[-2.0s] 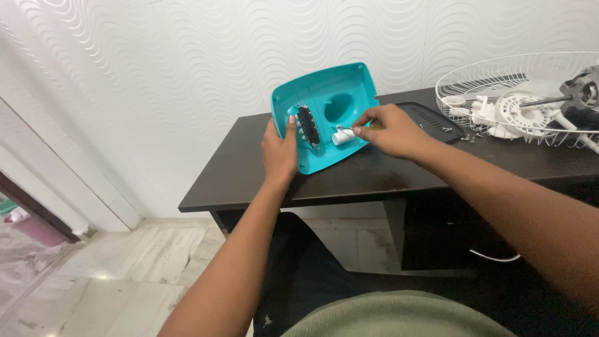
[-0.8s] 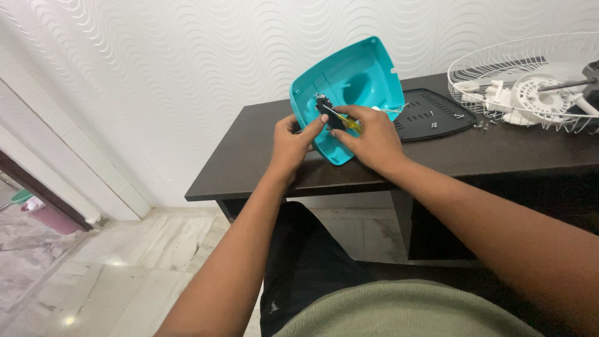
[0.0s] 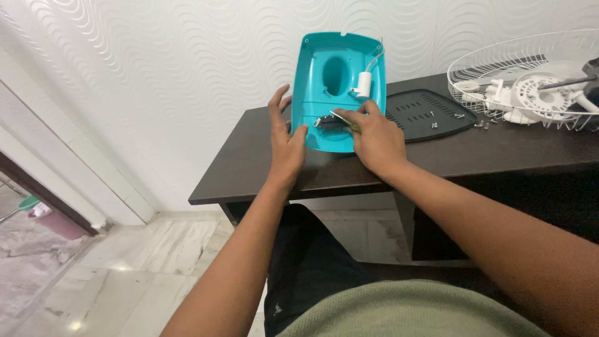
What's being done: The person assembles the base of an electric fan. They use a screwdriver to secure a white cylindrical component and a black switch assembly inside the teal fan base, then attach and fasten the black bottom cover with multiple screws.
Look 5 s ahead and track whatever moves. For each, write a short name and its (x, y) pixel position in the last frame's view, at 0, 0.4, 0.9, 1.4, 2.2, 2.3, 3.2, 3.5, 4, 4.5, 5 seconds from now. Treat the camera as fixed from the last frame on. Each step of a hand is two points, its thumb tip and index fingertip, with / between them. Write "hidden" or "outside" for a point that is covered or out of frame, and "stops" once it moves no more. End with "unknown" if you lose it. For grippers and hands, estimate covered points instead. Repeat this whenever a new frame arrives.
yellow-handled screwdriver: (348, 123) (356, 119) (370, 110) (369, 118) (376, 108) (374, 109) (368, 121) (369, 119) stops
left hand: (305, 124)/(285, 84) (326, 140)/(329, 113) (330, 136)/(325, 123) (328, 138)/(321, 128) (327, 137)/(318, 129) (327, 137)/(319, 128) (328, 138)/(321, 128) (329, 135)/(324, 126) (326, 132)/(324, 117) (326, 133)/(325, 124) (326, 133)/(325, 126)
right hand: (350, 130)/(337, 113) (355, 128)/(347, 110) (363, 125)/(369, 113) (362, 125)/(367, 115) (363, 122)/(359, 116) (364, 123)/(360, 116) (359, 128)/(361, 111) (359, 127)/(361, 114) (359, 128)/(362, 114) (360, 126)/(367, 115) (361, 125)/(368, 116)

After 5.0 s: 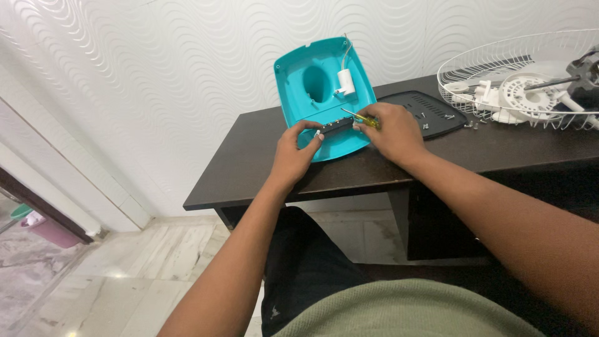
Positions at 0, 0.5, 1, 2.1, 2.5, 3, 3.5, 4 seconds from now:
yellow-handled screwdriver: (362, 118) (363, 118) (362, 119) (360, 123) (376, 98) (427, 99) (420, 116) (423, 117)
left hand: (321, 135)/(319, 129) (325, 140)/(319, 130) (325, 141)/(319, 130) (322, 133)/(307, 126) stops
right hand: (355, 127)/(361, 118) (355, 127)/(363, 120) (355, 128)/(362, 120) (352, 131)/(358, 123) (379, 101)/(385, 96) (446, 108)/(431, 104) (438, 124)/(426, 118) (426, 130)/(431, 125)

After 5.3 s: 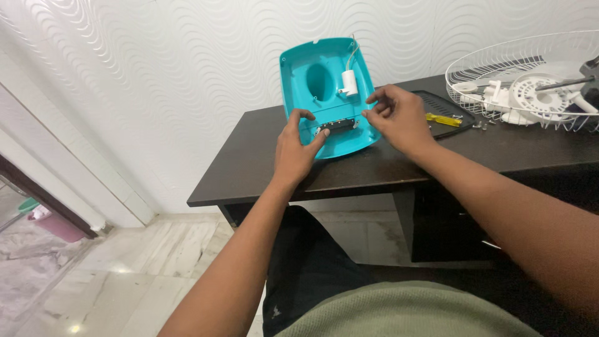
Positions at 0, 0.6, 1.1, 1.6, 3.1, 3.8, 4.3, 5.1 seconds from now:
small metal screw: (363, 114) (361, 116) (358, 119) (357, 121) stops
right hand: (366, 113)/(372, 107) (363, 120)/(362, 112) (364, 119)/(361, 114) (360, 124)/(359, 118) stops

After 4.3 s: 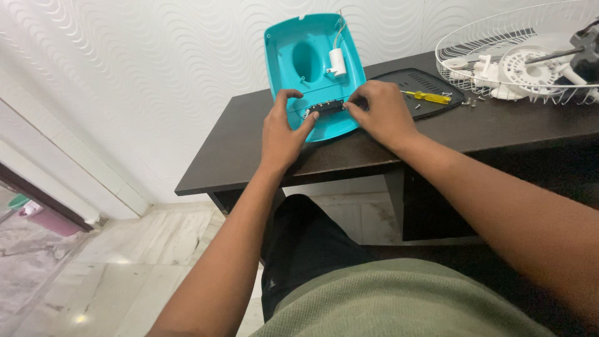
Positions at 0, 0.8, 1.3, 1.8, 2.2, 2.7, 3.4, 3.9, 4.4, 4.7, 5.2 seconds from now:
yellow-handled screwdriver: (426, 96) (426, 96) (426, 96) (426, 96) (426, 96) (426, 96) (389, 92) (374, 110) (374, 109) (370, 104) (363, 99)
left hand: (316, 114)/(297, 97) (317, 113)/(298, 96) (315, 114)/(299, 98) (315, 113)/(303, 110) (314, 114)/(300, 113) stops
right hand: (346, 107)/(351, 102) (347, 108)/(349, 101) (346, 107)/(351, 101) (347, 107)/(351, 103) (346, 107)/(350, 103) (378, 82)/(379, 76) (398, 91)/(394, 86) (371, 117)/(374, 106) (370, 116)/(373, 106) (362, 107)/(376, 104) (361, 109)/(376, 96)

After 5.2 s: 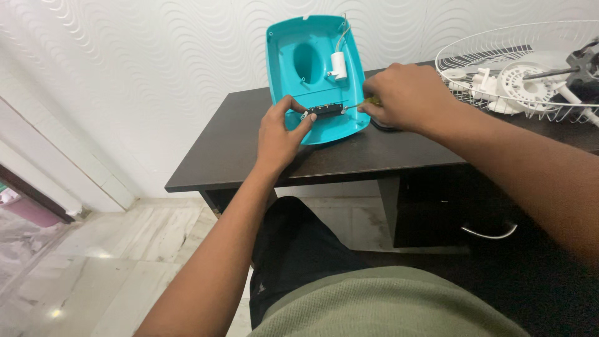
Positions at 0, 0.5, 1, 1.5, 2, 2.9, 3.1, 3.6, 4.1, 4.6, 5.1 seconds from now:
yellow-handled screwdriver: (369, 102) (368, 99) (369, 97) (365, 95) (364, 96) (360, 98) (360, 99) (362, 103) (355, 106) (364, 103) (356, 107)
left hand: (313, 116)/(299, 114) (314, 116)/(299, 115) (313, 117)/(299, 115) (313, 116)/(299, 115) (313, 117)/(299, 115) (313, 117)/(298, 114) (313, 116)/(298, 114) (315, 120)/(298, 116) (319, 126)/(300, 116) (318, 123)/(303, 109) (319, 127)/(308, 100)
right hand: (363, 112)/(378, 101) (362, 107)/(373, 93) (363, 104)/(376, 91) (368, 105)/(367, 88) (372, 106)/(372, 86) (363, 114)/(364, 89) (357, 111)/(364, 96) (365, 112)/(360, 102) (356, 114)/(362, 104) (362, 118)/(363, 101) (367, 113)/(373, 112)

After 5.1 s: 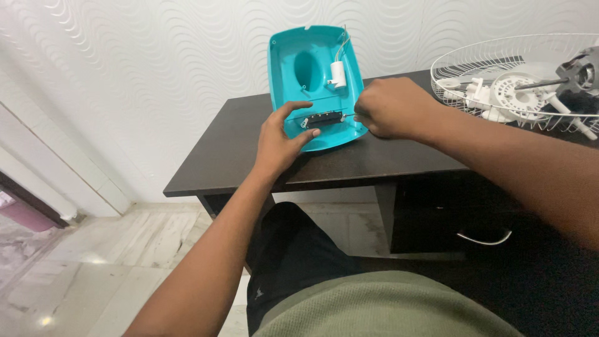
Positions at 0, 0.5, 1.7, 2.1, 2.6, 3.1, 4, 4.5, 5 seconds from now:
teal fan base: (318, 88) (318, 89) (322, 88) (324, 87) (326, 86) (332, 85) stops
yellow-handled screwdriver: (356, 114) (351, 115) (414, 113) (417, 113) (409, 110) (407, 110) (426, 114) stops
black switch assembly: (324, 119) (324, 118) (329, 118) (332, 117) (335, 116) (342, 116) stops
small metal screw: hidden hidden (411, 124) (411, 124) (411, 121) (411, 124) (322, 124) stops
left hand: (318, 133)/(308, 106) (318, 130)/(311, 109) (319, 133)/(310, 98) (315, 127)/(306, 112) (316, 130)/(307, 119) (320, 129)/(310, 99) (320, 133)/(310, 100) (320, 134)/(311, 100) (321, 134)/(316, 109)
right hand: (366, 120)/(371, 118) (357, 117)/(361, 110) (424, 117)/(418, 105) (416, 126)/(411, 122) (411, 122)/(415, 115) (417, 122)/(411, 118) (327, 126)/(329, 121) stops

